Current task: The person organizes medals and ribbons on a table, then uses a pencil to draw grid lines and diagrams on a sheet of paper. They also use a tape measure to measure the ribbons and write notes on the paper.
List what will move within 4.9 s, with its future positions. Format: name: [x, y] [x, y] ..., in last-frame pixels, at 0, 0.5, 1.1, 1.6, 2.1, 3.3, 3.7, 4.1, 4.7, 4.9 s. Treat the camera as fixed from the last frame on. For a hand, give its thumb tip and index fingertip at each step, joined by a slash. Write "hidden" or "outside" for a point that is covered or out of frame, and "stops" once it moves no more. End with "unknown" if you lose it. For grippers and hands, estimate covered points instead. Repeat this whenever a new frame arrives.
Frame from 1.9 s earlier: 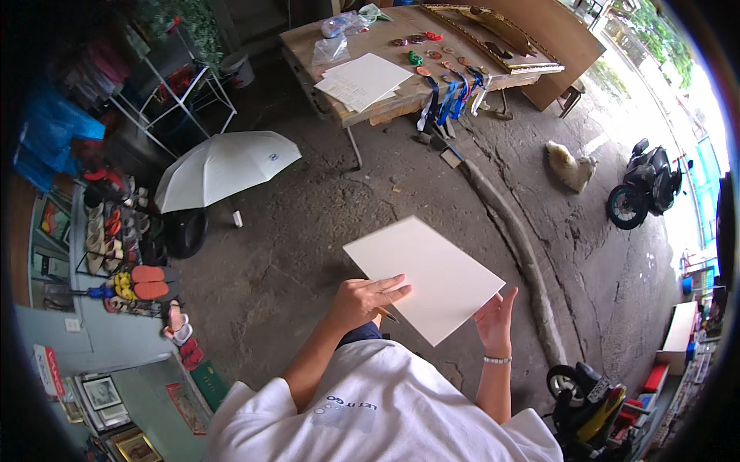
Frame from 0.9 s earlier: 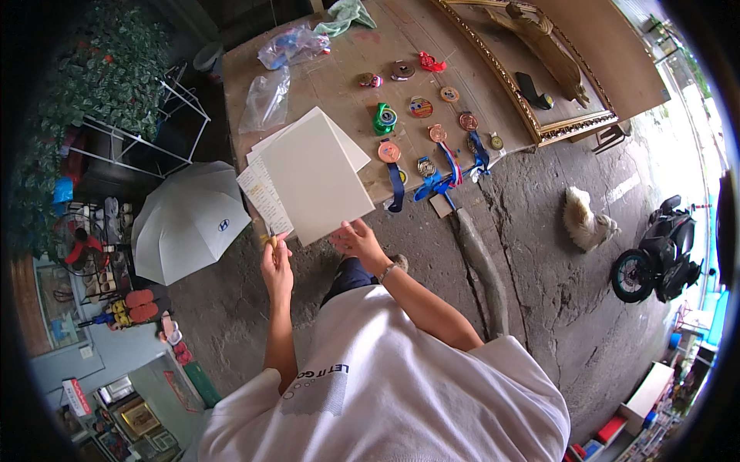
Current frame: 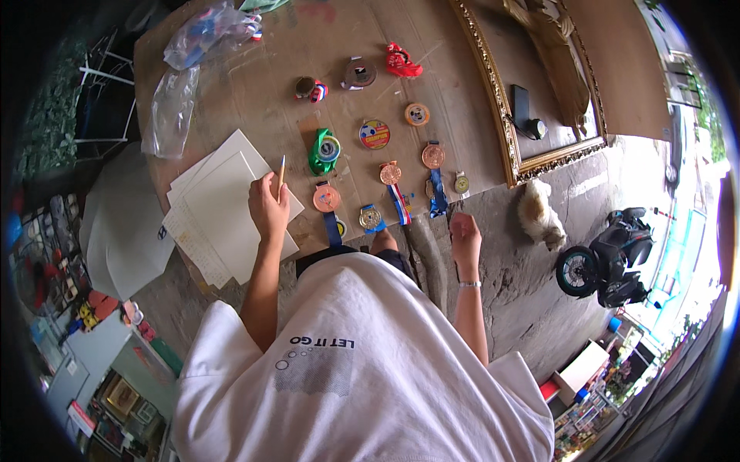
yellow pencil: [281, 177] [285, 185] [285, 185] [285, 185] [285, 185] [285, 185] [285, 185] [280, 191] [405, 224] [438, 217]
copper medal with navy ribbon: [328, 203] [328, 203] [308, 207] [325, 206] [319, 203] [325, 203] stops
bronze medal with blue patterned ribbon: [434, 158] [434, 158] [414, 159] [429, 160] stops
left hand: [284, 185]/[274, 177] [341, 234]/[317, 226] [326, 243]/[315, 243] [308, 254]/[307, 258] [316, 253]/[313, 256] [290, 239]/[280, 243] [260, 263]/[267, 264] [263, 259]/[269, 269] [256, 263]/[262, 269] [257, 264]/[253, 262]
right hand: [455, 220]/[455, 215] [469, 162]/[467, 161] [427, 216]/[433, 207] [449, 200]/[443, 208] [449, 202]/[444, 209] [438, 178]/[430, 179] [335, 191]/[324, 185] [296, 180]/[295, 175] [395, 212]/[391, 207] [426, 195]/[421, 192]

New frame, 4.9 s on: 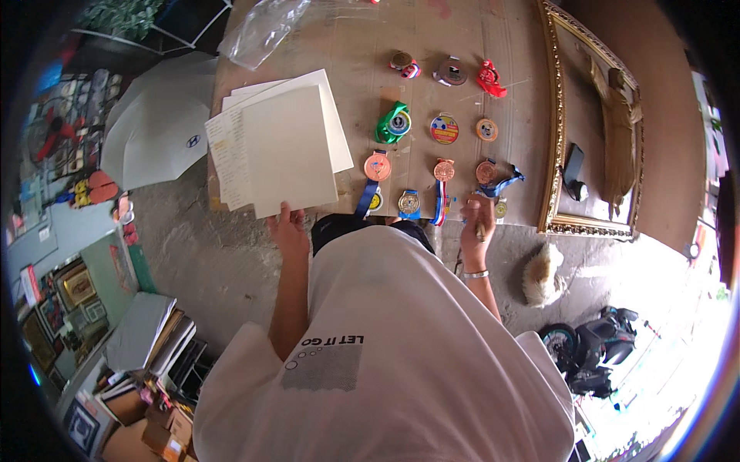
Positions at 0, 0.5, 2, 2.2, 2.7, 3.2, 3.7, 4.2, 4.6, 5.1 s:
blank white mat board: [289, 150] [291, 141] [308, 142] [317, 146] [317, 146] [317, 146] [311, 143] [303, 142] stops
yellow pencil: [479, 224] [558, 217] [360, 141] [325, 103] [313, 103] [312, 104] [343, 114] [339, 121] [335, 127] [330, 134]
left hand: [281, 204]/[278, 201] [268, 215]/[270, 216] [277, 168]/[273, 156] [294, 166]/[291, 146] [293, 170]/[291, 149] [291, 171]/[291, 149] [290, 168]/[288, 148] stops
right hand: [472, 202]/[468, 198] [558, 202]/[563, 194] [346, 133]/[345, 132] [320, 100]/[320, 101] [319, 99]/[317, 100] [319, 99]/[318, 100] [355, 103]/[359, 99] [213, 141]/[216, 146] [257, 138]/[259, 138] [339, 129]/[348, 119]

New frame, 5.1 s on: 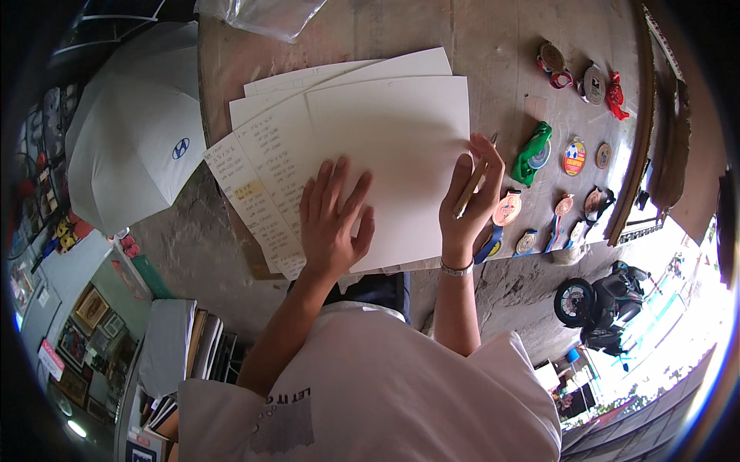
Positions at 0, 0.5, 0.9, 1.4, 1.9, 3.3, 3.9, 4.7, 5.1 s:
blank white mat board: [391, 167] [383, 172] [375, 176] [370, 143] stops
yellow pencil: [474, 181] [449, 188] [483, 181] [482, 207] [482, 200] [424, 270] [427, 270] [360, 205] [365, 205]
left hand: [368, 211]/[365, 173] [362, 211]/[360, 178] [359, 218]/[344, 171] [348, 206]/[339, 167] [347, 206]/[339, 167] [345, 208]/[334, 167] [346, 207]/[334, 168] [336, 210]/[308, 134] [337, 212]/[310, 135]
right hand: [467, 157]/[479, 140] [437, 171]/[449, 148] [470, 155]/[470, 145] [464, 178]/[462, 173] [458, 169]/[457, 167] [402, 248]/[404, 245] [407, 249]/[409, 245] [333, 185]/[331, 181] [337, 185]/[335, 182]

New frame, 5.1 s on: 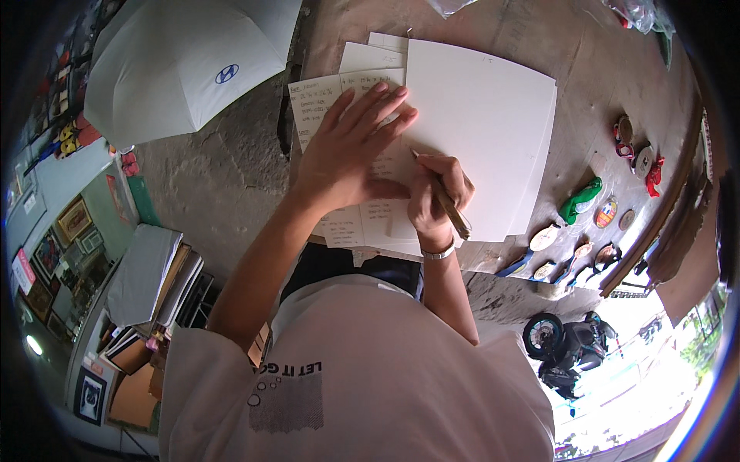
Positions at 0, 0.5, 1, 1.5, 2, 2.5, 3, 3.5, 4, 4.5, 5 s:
yellow pencil: [443, 196] [443, 197] [483, 98] [485, 84] [452, 271] [459, 100] [474, 116] [578, 132] [584, 120] [504, 290] [406, 268]
left hand: [405, 192]/[414, 110] [407, 193]/[414, 110] [405, 192]/[411, 112] [407, 196]/[407, 119] [407, 194]/[408, 122] [404, 192]/[405, 116] [401, 190]/[400, 118] [401, 194]/[406, 116] stops
right hand: [420, 168]/[422, 164] [422, 166]/[424, 161] [457, 84]/[460, 66] [452, 58]/[454, 57] [430, 233]/[429, 230] [433, 77]/[438, 69] [454, 85]/[454, 84] [565, 109]/[565, 101] [559, 95]/[555, 90] [488, 270]/[488, 270] [391, 245]/[400, 236]

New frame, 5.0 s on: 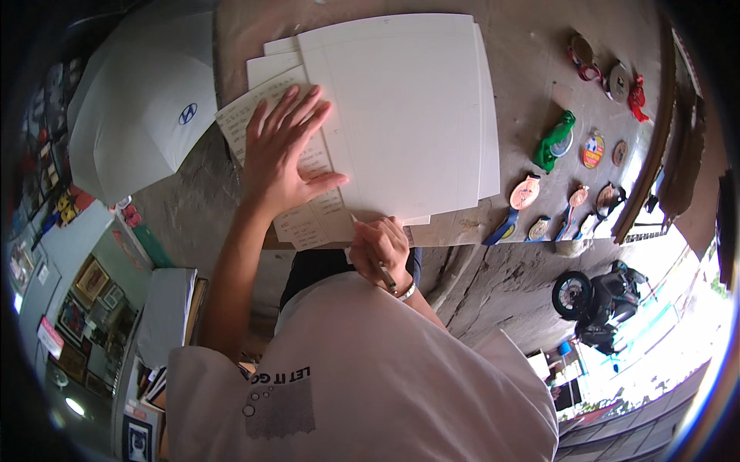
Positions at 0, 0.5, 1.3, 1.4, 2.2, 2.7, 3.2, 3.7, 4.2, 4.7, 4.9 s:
blank white mat board: [399, 115] [399, 115] [399, 115] [397, 126] [591, 32] [643, 178] [396, 162] [381, 163] stops
yellow pencil: [376, 256] [517, 246] [516, 161] [490, 174] hidden hidden [484, 211] [482, 247] [522, 181] [526, 141] [526, 141]
white sheet with handwritten notes: [312, 159] [312, 159] [312, 159] [312, 159] [368, 146] [275, 160] [117, 108] outside outside stops
left hand: [348, 176]/[329, 103] [347, 177]/[327, 103] [346, 181]/[312, 129] [344, 189]/[292, 153] [284, 134]/[242, 126] [164, 154]/[163, 141] [87, 192]/[89, 174] outside [228, 103]/[211, 98] [360, 227]/[346, 217] [464, 148]/[463, 124]
right hand: [359, 236]/[359, 225] [510, 215]/[509, 206] [478, 139]/[502, 129] [443, 152]/[483, 141] [618, 102]/[612, 106] [624, 215]/[613, 203] [469, 194]/[472, 184] [463, 218]/[472, 210] [482, 196]/[484, 174] [613, 205]/[613, 197] [627, 216]/[629, 209]

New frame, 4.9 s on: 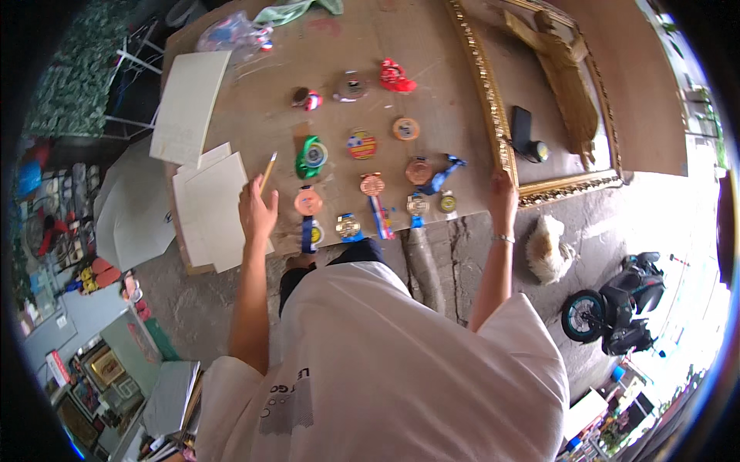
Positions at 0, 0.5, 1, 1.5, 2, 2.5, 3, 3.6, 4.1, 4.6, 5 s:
black and yellow tape measure: [536, 151] [544, 148] [573, 162] [508, 214] [416, 294] [375, 291] [440, 235] [447, 213] stops
left hand: [269, 194]/[258, 181] [267, 194]/[257, 188] [296, 271]/[289, 270] [311, 255]/[306, 257] [266, 187]/[255, 182] [367, 291]/[365, 284] [328, 252]/[319, 244] [358, 236]/[344, 213] [357, 237]/[337, 209] stops
right hand: [495, 177]/[495, 170] [531, 144]/[552, 145] [580, 159]/[574, 156] [528, 209]/[519, 189] [426, 278]/[421, 268] [367, 304]/[367, 277] [433, 236]/[436, 236] [443, 212]/[450, 210] stops

